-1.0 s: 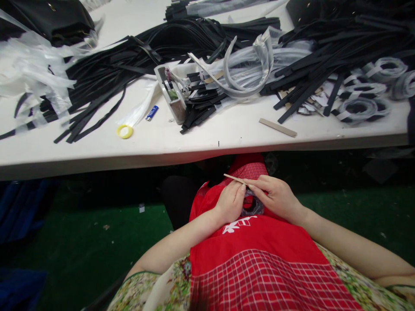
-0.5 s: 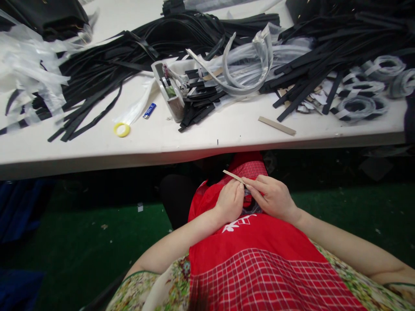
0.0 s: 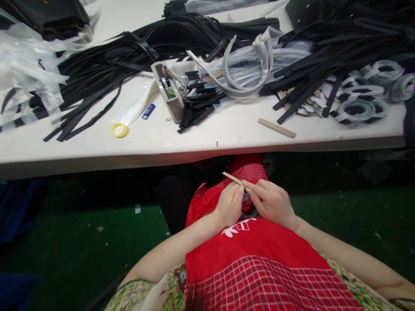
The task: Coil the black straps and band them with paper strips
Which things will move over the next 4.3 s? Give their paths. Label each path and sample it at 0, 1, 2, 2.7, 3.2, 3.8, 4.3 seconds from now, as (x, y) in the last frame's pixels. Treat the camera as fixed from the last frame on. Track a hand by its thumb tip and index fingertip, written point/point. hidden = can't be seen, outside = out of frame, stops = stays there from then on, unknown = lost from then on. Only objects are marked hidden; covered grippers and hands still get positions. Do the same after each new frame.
coiled black strap in plastic sleeve: (247, 201) (247, 204) (248, 207) (247, 208) (246, 210) (253, 210) (250, 207)
brown and white paper strip: (235, 179) (235, 180) (235, 181) (235, 182) (234, 184) (240, 186) (241, 186)
right hand: (249, 192)/(242, 183) (250, 191)/(242, 183) (250, 192)/(241, 184) (250, 193)/(241, 184) (249, 197)/(241, 185) (250, 186)/(251, 189) (249, 187)/(246, 188)

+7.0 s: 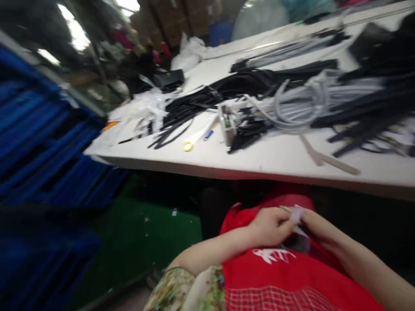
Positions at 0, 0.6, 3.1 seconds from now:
coiled black strap in plastic sleeve: (297, 239) (298, 240) (267, 208)
brown and white paper strip: (297, 218) (298, 218) (264, 208)
left hand: (300, 226)/(302, 235) (298, 219)/(298, 230) (265, 217)/(266, 207)

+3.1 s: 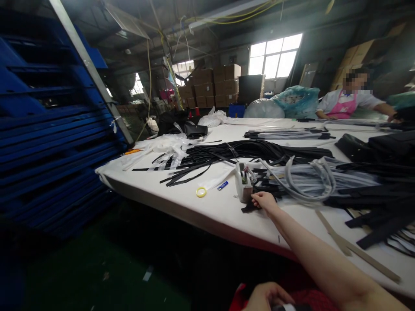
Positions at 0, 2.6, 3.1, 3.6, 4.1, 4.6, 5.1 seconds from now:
coiled black strap in plastic sleeve: (292, 308) outside outside stops
black strap in plastic sleeve: (305, 200) (305, 200) (305, 200) (304, 201) (354, 294) outside outside
right hand: (248, 194)/(252, 198) outside (356, 238)/(352, 234) (303, 204)/(303, 204) (368, 310)/(361, 310) unknown

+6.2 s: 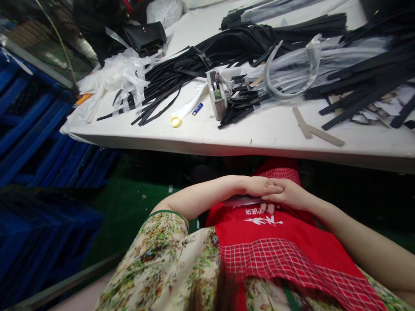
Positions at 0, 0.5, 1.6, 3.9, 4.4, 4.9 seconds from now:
black strap in plastic sleeve: (248, 203) (291, 171) (340, 152) hidden (307, 148) (306, 165)
left hand: (286, 195)/(279, 208) (247, 157)/(239, 170) (295, 177)/(285, 187) unknown
right hand: (262, 198)/(259, 196) (300, 183)/(290, 182) (330, 163)/(327, 161) unknown

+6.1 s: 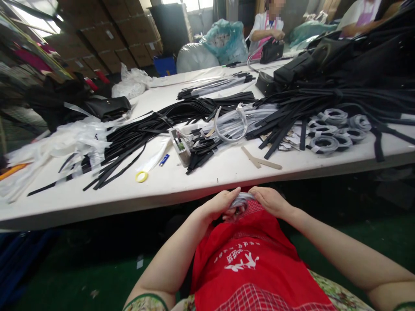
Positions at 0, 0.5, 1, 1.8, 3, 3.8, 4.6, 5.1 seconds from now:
brown and white paper strip: (251, 157) (251, 157) (251, 157) (251, 157) (265, 140) (259, 225) (255, 218) (251, 219)
black strap in plastic sleeve: (241, 200) (244, 206) (240, 194) (260, 244) (256, 227) (252, 234) (257, 241) (255, 240)
left hand: (241, 186)/(241, 210) (239, 187)/(240, 194) (227, 182)/(229, 181) (259, 224)/(263, 231) (254, 216)/(257, 223) (249, 210)/(259, 221) (257, 226)/(259, 231) (250, 224)/(249, 229)
right hand: (249, 193)/(247, 198) (245, 206)/(244, 206) (241, 196)/(240, 193) (258, 231)/(259, 233) (262, 146)/(261, 147) (259, 228)/(269, 233) (249, 213)/(252, 221) (252, 216)/(253, 224)

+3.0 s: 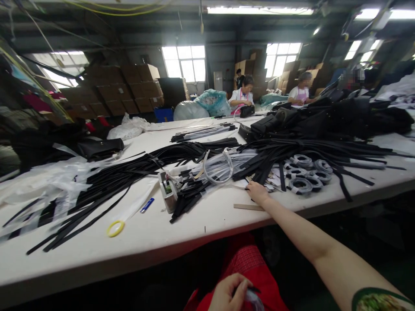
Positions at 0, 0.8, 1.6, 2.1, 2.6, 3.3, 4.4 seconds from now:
brown and white paper strip: (250, 184) (253, 297) (247, 286) (244, 287) (246, 300) (217, 278) (192, 296)
black strap in plastic sleeve: (253, 300) outside outside outside outside (223, 290) (207, 292)
left hand: (249, 281)/(254, 292) (242, 273)/(255, 288) (252, 298)/(255, 306) (245, 294)/(244, 304) (252, 298)/(240, 291) (225, 276)/(227, 276) (203, 286)/(204, 282)
right hand: (249, 189)/(248, 190) (255, 301)/(268, 308) (242, 277)/(247, 290) (246, 281)/(248, 296) (250, 301)/(246, 299) (245, 292)/(221, 274) (167, 205)/(171, 211)

